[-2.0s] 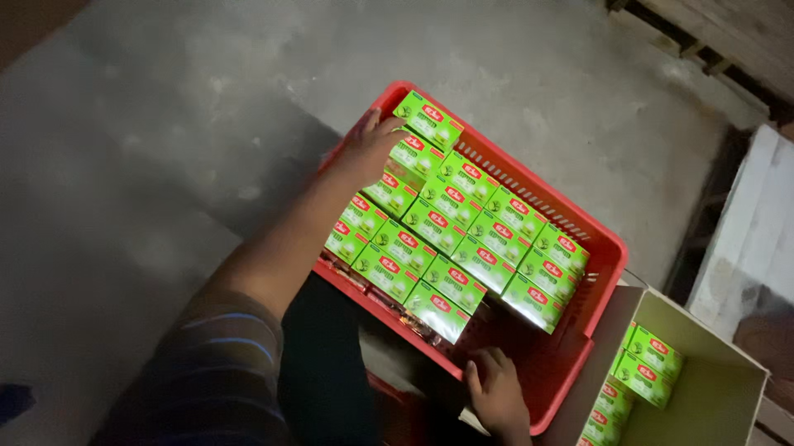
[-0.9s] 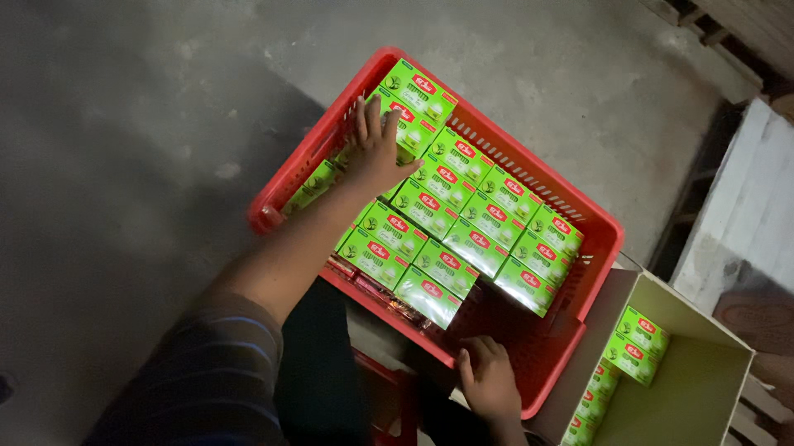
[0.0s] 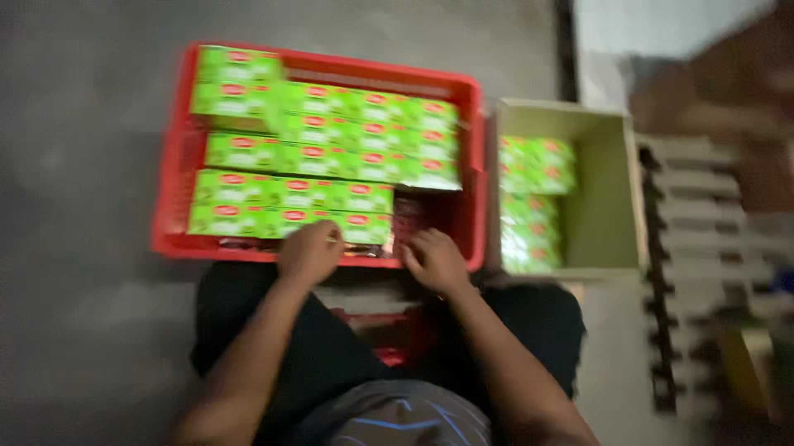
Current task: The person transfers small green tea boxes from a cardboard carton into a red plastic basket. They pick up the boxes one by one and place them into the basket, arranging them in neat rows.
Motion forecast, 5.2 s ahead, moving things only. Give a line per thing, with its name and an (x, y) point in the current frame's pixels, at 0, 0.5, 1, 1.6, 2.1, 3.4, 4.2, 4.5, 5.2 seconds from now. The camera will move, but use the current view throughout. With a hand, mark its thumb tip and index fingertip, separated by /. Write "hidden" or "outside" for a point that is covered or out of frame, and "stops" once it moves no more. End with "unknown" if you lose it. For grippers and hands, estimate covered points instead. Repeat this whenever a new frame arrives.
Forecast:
green tea box: (514, 177) (514, 177) (514, 177) (514, 177) (521, 189) (384, 248) (233, 138) stops
green tea box: (552, 178) (552, 178) (552, 178) (552, 178) (562, 189) (554, 196) stops
left hand: (345, 249)/(339, 244) (423, 252)/(421, 244) (441, 247)/(424, 257) (438, 247)/(422, 256) (438, 246)/(423, 257) (375, 279)/(363, 225) (226, 163)/(202, 120) (219, 170)/(217, 121) (279, 144)/(209, 105)
right hand: (402, 255)/(408, 252) (546, 246)/(537, 246) (526, 198)/(527, 176) (511, 217)/(521, 176) (523, 224)/(534, 188) (410, 281)/(427, 210) (415, 246)/(411, 241) (413, 246)/(407, 244) (413, 246)/(408, 246)

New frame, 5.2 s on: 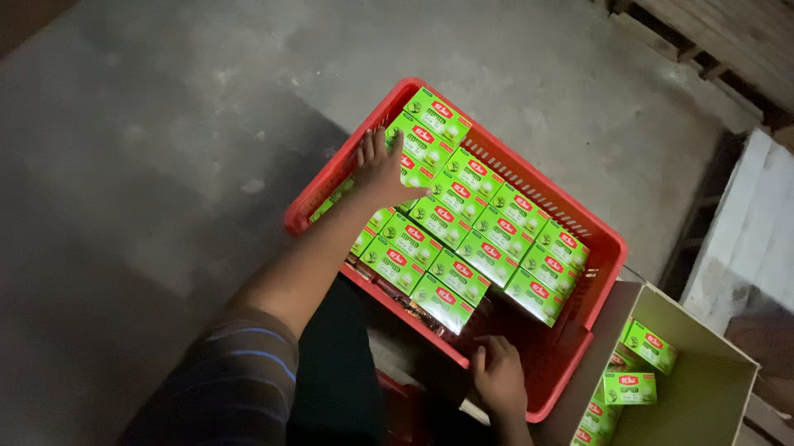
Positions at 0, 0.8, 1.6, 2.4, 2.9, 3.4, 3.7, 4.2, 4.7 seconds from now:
green tea box: (629, 388) (629, 388) (629, 388) (629, 388) (629, 388) (629, 391) (615, 390) (596, 385) (694, 415)
left hand: (431, 198)/(399, 135) (438, 184)/(404, 134) (441, 180)/(406, 136) (437, 319)/(425, 317) (445, 320)/(428, 318) (456, 313)/(435, 323) (448, 308)/(434, 320) (448, 306)/(433, 320) (449, 310)/(436, 311)
right hand: (482, 355)/(475, 350) (483, 356)/(476, 351) (482, 356)/(476, 351) (478, 356)/(479, 354) (518, 395)/(515, 383) (659, 422)/(660, 388) (631, 422)/(646, 382) (599, 426)/(634, 402) outside

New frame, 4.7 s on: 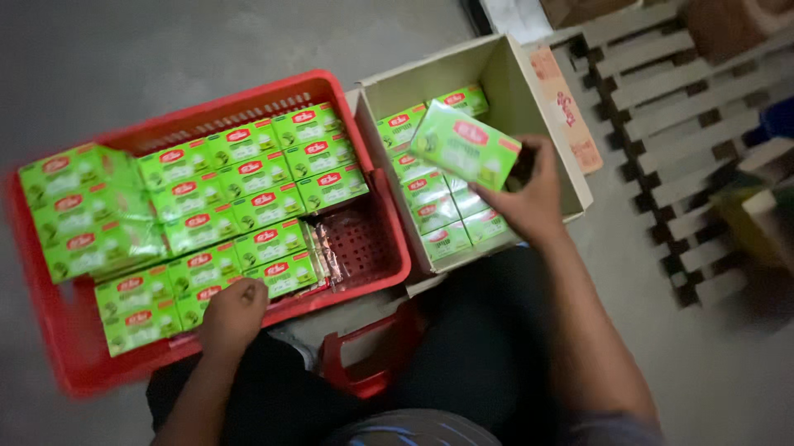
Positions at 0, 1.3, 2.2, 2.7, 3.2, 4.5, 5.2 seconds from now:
green tea box: (465, 146) (171, 180) (158, 153) (144, 148) stops
left hand: (260, 290)/(264, 297) (162, 219)/(118, 173) (167, 180)/(126, 145) (56, 202)/(24, 175) (85, 207)/(57, 185) (65, 210)/(36, 182) (331, 268)/(337, 256)
right hand: (475, 193)/(518, 148) (383, 261)/(372, 223) (391, 253)/(390, 229) (384, 237)/(375, 208) (179, 217)/(144, 171) (316, 213)/(284, 189) (431, 229)/(437, 219)

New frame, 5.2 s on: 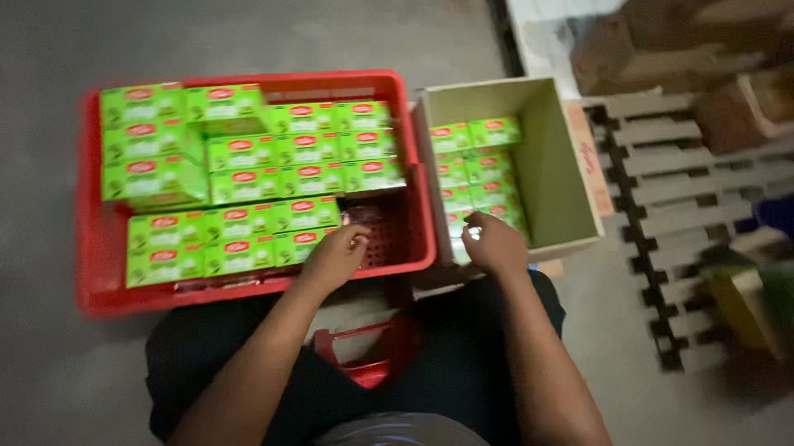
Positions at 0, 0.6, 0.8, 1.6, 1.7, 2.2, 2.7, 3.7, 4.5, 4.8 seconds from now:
green tea box: (449, 138) (449, 138) (449, 138) (452, 145) (456, 148) (491, 154) (418, 243) (241, 144) (228, 145) (225, 143)
left hand: (364, 249)/(371, 240) (368, 249)/(360, 261) (365, 250)/(362, 259) (365, 256)/(360, 261) (364, 250)/(357, 260) (367, 254)/(357, 263) (390, 280)/(367, 218) (232, 179)/(221, 139) (281, 161)/(246, 121) (272, 157)/(239, 120)
right hand: (463, 233)/(467, 227) (457, 159)/(460, 137) (460, 170)/(461, 130) (476, 172)/(468, 149) (472, 183)/(476, 155) (498, 189)/(518, 145) (446, 277)/(455, 216) (415, 216)/(437, 164) stops

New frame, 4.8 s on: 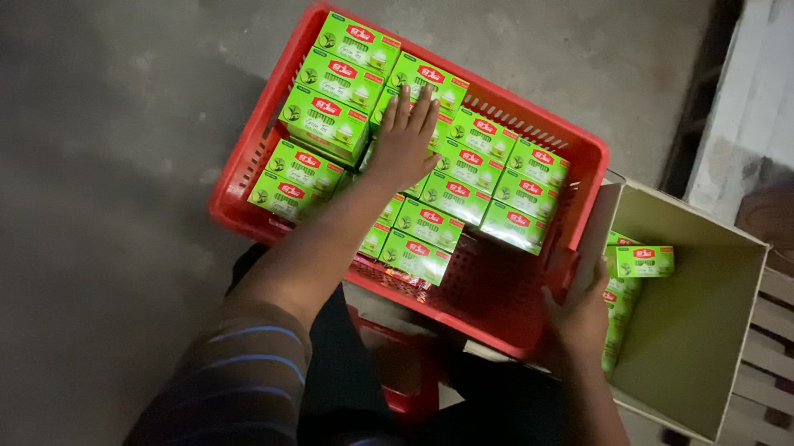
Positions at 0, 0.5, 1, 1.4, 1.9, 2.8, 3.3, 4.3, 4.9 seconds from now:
green tea box: (645, 261) (645, 261) (645, 261) (645, 261) (645, 261) (616, 266) (661, 264) (459, 290) (402, 164)
left hand: (440, 158)/(437, 108) (443, 160)/(440, 107) (435, 245)/(438, 239) (449, 291)/(441, 285) (443, 286)/(431, 293) (423, 284)/(418, 288) (439, 287)/(428, 293) (424, 317)/(450, 277) (386, 187)/(398, 143)
right hand: (544, 295)/(600, 268) (546, 301)/(601, 273) (543, 298)/(602, 265) (551, 289)/(599, 260) (610, 270)/(604, 257) (618, 302)/(647, 264) (658, 295)/(706, 280) (480, 338)/(505, 288) (539, 316)/(568, 291)

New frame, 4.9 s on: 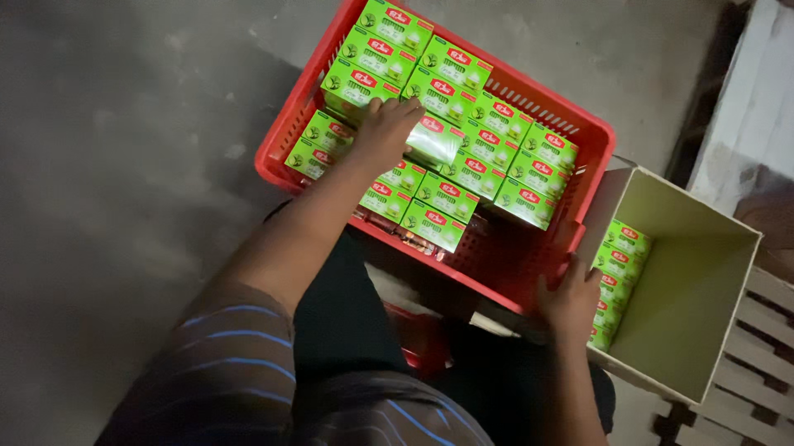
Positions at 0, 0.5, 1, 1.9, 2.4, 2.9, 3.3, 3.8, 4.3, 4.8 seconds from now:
left hand: (414, 155)/(429, 114) (399, 144)/(418, 117) (499, 210)/(518, 198) outside/(655, 262) outside (622, 349)/(617, 342) (506, 311)/(494, 291) (502, 312)/(490, 293) (504, 312)/(493, 293) (511, 310)/(494, 292)
right hand: (545, 285)/(573, 261) (544, 285)/(573, 262) (544, 282)/(573, 264) (550, 280)/(577, 262) (582, 274)/(593, 262) (638, 278)/(637, 271) (613, 280)/(613, 281) (561, 318)/(566, 285) (557, 312)/(555, 277) (590, 323)/(597, 282)

